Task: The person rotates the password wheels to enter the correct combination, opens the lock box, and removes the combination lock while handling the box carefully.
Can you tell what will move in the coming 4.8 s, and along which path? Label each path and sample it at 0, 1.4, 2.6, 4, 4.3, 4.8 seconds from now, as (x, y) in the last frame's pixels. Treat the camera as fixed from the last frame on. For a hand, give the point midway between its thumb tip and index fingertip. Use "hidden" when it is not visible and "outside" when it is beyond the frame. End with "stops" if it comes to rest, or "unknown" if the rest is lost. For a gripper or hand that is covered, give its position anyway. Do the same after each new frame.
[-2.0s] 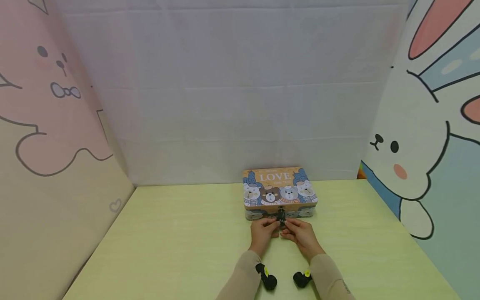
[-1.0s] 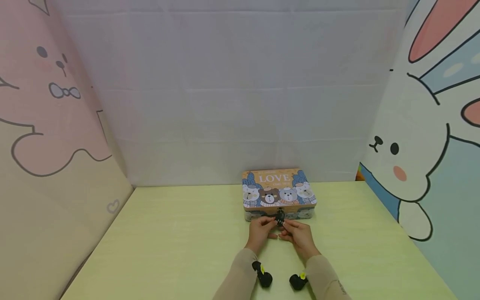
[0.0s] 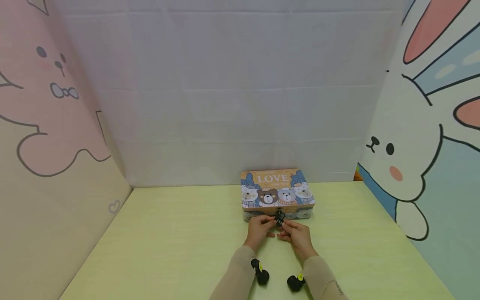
small black combination padlock: (280, 219) (279, 225) (284, 241) (292, 277) (292, 285) (292, 293)
left hand: (275, 221) (275, 223) (283, 239) (289, 277) (289, 288) (290, 294)
right hand: (282, 223) (281, 227) (286, 242) (294, 277) (294, 286) (296, 292)

